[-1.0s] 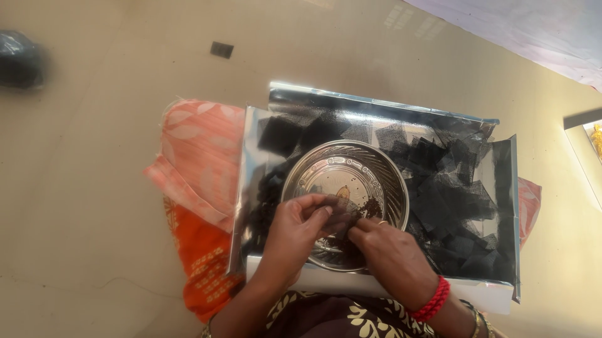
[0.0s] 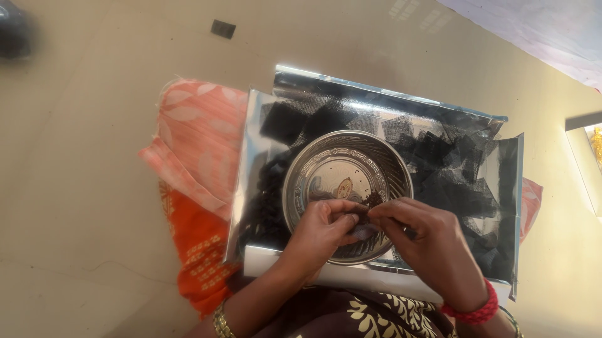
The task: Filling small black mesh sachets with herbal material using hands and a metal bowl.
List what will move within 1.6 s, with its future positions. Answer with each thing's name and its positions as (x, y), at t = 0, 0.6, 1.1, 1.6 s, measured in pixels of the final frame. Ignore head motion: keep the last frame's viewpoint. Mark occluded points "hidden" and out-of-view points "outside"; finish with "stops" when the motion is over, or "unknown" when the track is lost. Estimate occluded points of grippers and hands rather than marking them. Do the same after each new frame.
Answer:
small black mesh sachet: (362, 222) (362, 214) (372, 215) (372, 212)

